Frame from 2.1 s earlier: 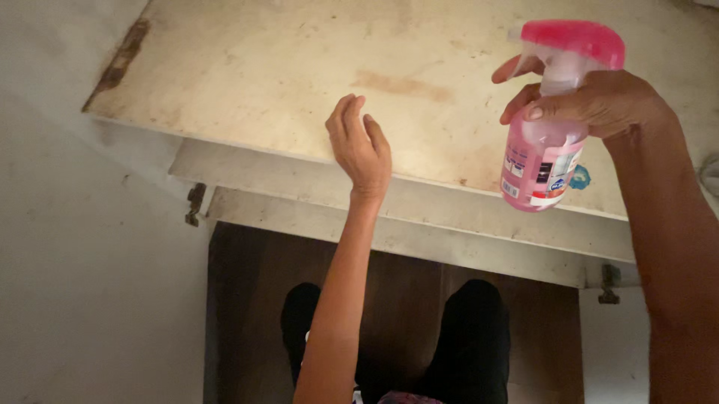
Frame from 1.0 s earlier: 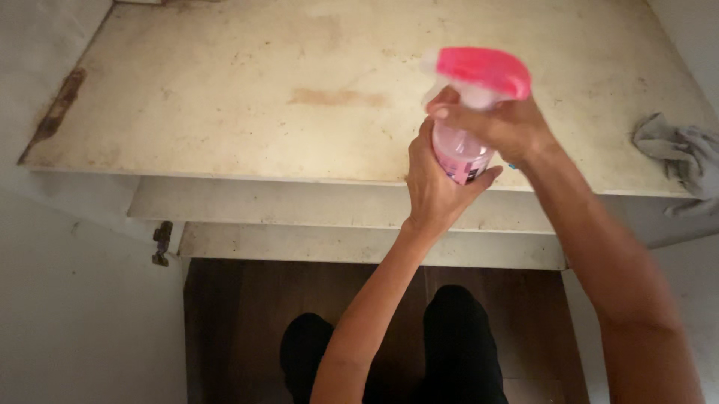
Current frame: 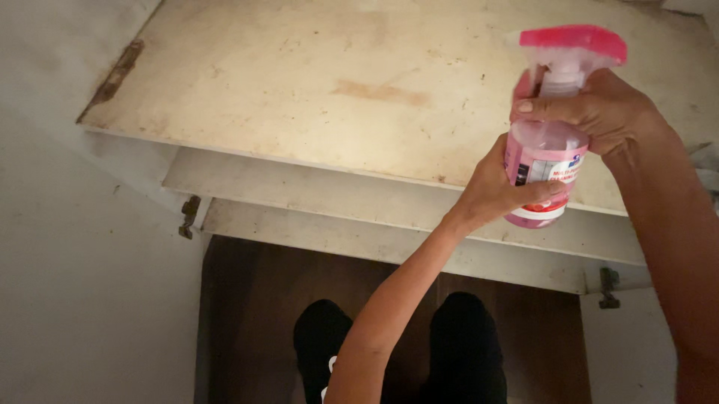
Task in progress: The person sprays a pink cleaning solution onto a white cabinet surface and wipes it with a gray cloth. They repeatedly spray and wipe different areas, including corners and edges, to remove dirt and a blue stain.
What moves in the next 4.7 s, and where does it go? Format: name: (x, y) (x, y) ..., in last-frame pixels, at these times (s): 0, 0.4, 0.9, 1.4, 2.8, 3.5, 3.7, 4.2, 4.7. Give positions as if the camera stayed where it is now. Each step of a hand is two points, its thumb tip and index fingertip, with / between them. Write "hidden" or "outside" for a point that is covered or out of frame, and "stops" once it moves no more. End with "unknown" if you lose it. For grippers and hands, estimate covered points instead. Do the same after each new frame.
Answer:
pink spray bottle: (549, 132) (542, 125) (522, 118) (432, 105) (433, 123) (432, 114) (445, 106) (449, 111) (444, 106)
gray cloth: (708, 168) (708, 168) (708, 168) (708, 168) (708, 168) (708, 168) (708, 168) outside outside
left hand: (559, 188)/(541, 137) (545, 173)/(533, 135) (524, 163)/(515, 127) (457, 151)/(421, 108) (453, 172)/(424, 118) (445, 149)/(424, 78) (452, 151)/(443, 80) (468, 100)/(459, 37) (472, 82)/(464, 41)
right hand: (515, 109)/(519, 92) (507, 102)/(516, 94) (488, 100)/(499, 84) (388, 98)/(405, 90) (396, 108)/(404, 92) (412, 107)/(451, 45) (531, 120)/(574, 62) (698, 209)/(710, 184) (699, 205)/(709, 188)

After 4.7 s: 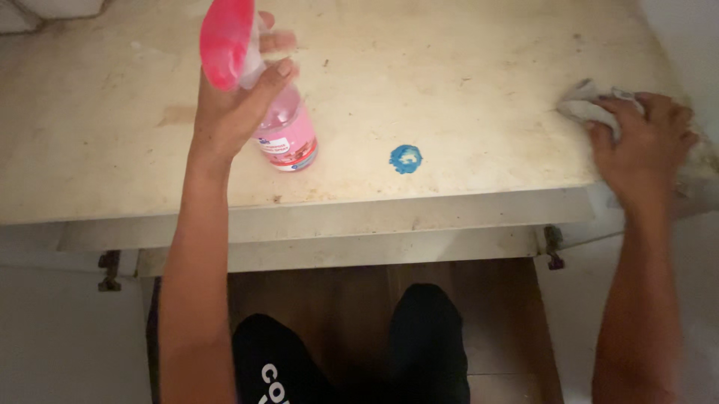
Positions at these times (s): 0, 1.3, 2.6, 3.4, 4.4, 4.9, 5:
pink spray bottle: (270, 101) (260, 110) (252, 131) (112, 163) (187, 141) (258, 121) (267, 119)
gray cloth: (607, 110) (543, 89) (588, 43) (415, 67) (470, 64) (500, 102) (624, 92)
left hand: (287, 70)/(264, 25) (301, 82)/(296, 73) (308, 115)/(285, 106) (160, 131)/(140, 132) (234, 112)/(219, 87) (301, 103)/(295, 75) (309, 105)/(304, 76)
right hand: (603, 139)/(610, 119) (432, 92)/(435, 71) (597, 66)/(609, 41) (388, 62)/(385, 51) (465, 81)/(467, 69) (513, 114)/(504, 111) (618, 102)/(624, 100)

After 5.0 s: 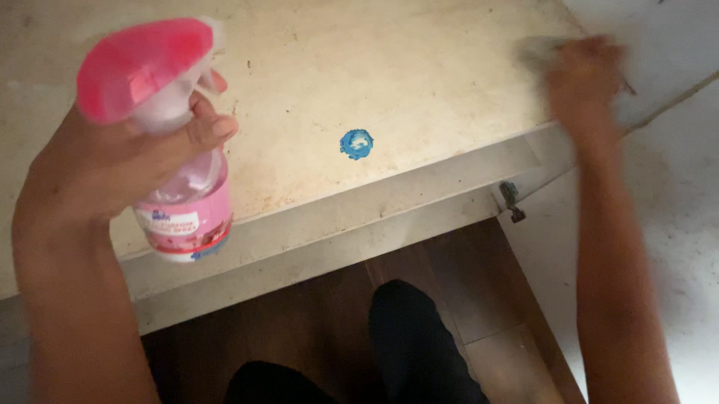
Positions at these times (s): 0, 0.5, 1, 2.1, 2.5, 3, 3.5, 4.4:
pink spray bottle: (175, 155) (195, 161) (323, 192) (402, 168) (237, 159) (203, 170) (212, 174) (45, 217)
gray cloth: (545, 56) (272, 167) (583, 66) (583, 63) (329, 125) (590, 58) (291, 144) (173, 188)
left hand: (225, 128)/(210, 94) (247, 131)/(237, 94) (400, 175)/(361, 164) (469, 171)/(432, 143) (302, 134)/(272, 113) (267, 145)/(246, 130) (279, 148)/(260, 119) (120, 168)/(106, 133)
right hand: (537, 66)/(542, 64) (299, 195)/(294, 182) (592, 87)/(603, 72) (598, 82)/(605, 67) (358, 157)/(334, 130) (597, 66)/(601, 54) (326, 165)/(311, 146) (209, 200)/(185, 187)

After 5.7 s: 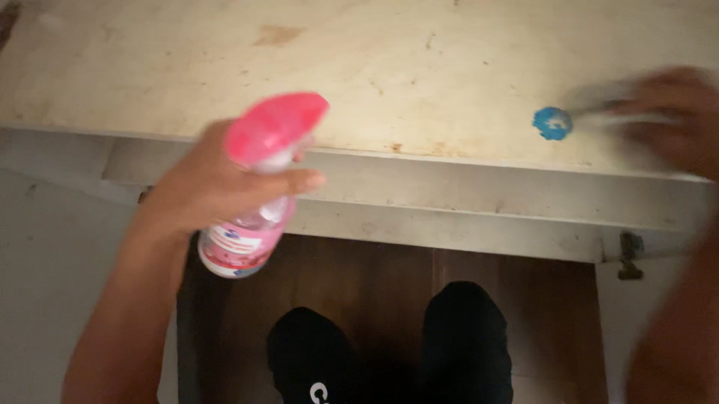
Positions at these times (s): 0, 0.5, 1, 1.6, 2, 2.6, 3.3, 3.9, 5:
pink spray bottle: (258, 196) (212, 225) (195, 201) (187, 203) (145, 209) (72, 215) (36, 220) (10, 218) outside
gray cloth: (629, 112) (472, 104) (316, 96) (564, 117) (488, 108) (259, 112) (41, 77) (113, 80) (126, 119)
left hand: (314, 181)/(302, 151) (271, 199)/(252, 193) (239, 168)/(222, 155) (232, 167)/(207, 152) (180, 166)/(163, 161) (98, 168)/(85, 158) (48, 176)/(28, 154) (14, 171)/(10, 159) outside

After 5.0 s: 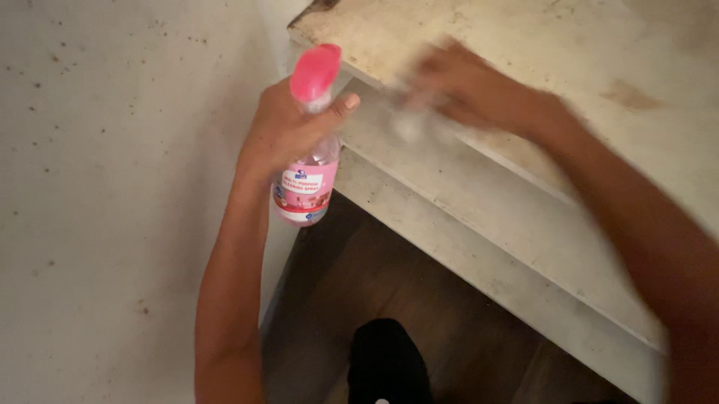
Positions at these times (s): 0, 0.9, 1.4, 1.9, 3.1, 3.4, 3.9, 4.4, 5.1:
pink spray bottle: (310, 146) (305, 126) (310, 127) (345, 136) (523, 130) (593, 119) (630, 114) (595, 133) (660, 157)
gray cloth: (416, 110) (346, 30) (354, 32) (657, 61) outside (656, 142) outside outside outside
left hand: (350, 102)/(321, 110) (345, 90)/(320, 103) (347, 84)/(325, 90) (401, 103)/(368, 103) (596, 89)/(573, 88) (698, 67)/(650, 59) outside/(696, 55) (679, 100)/(650, 75) outside
right hand: (433, 108)/(411, 108) (356, 50)/(344, 27) (358, 44)/(347, 23) (638, 69)/(640, 59) outside (652, 164)/(636, 151) outside outside outside

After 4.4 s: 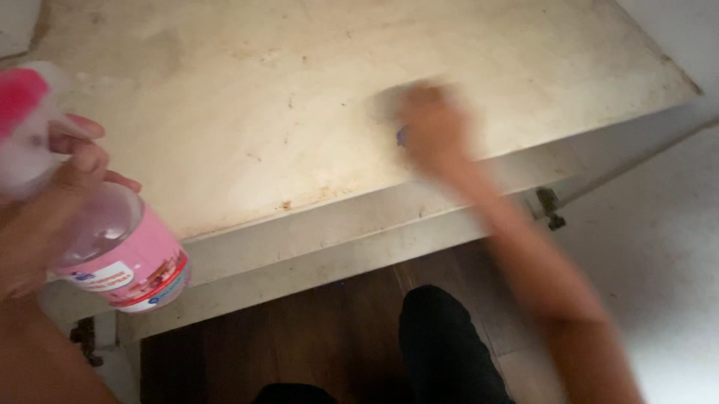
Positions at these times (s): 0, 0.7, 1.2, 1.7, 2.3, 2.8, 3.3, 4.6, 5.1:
pink spray bottle: (90, 215) (146, 193) (183, 180) (215, 150) (281, 120) (285, 98) (283, 76) (295, 99) (321, 112)
gray cloth: (395, 103) (617, 69) (623, 85) (474, 60) (612, 38) (603, 60) hidden (402, 19) (397, 33)
left hand: (94, 158)/(89, 143) (145, 125)/(136, 111) (187, 116)/(171, 98) (225, 88)/(203, 67) (302, 67)/(275, 36) (307, 49)/(283, 21) (297, 37)/(273, 7) (322, 76)/(301, 29) (353, 83)/(327, 48)
right hand: (409, 136)/(401, 114) (622, 88)/(625, 82) (639, 94)/(644, 83) (502, 71)/(501, 63) (611, 78)/(616, 71) (612, 79)/(615, 70) (566, 36)/(573, 17) (410, 47)/(406, 18) (419, 44)/(406, 17)

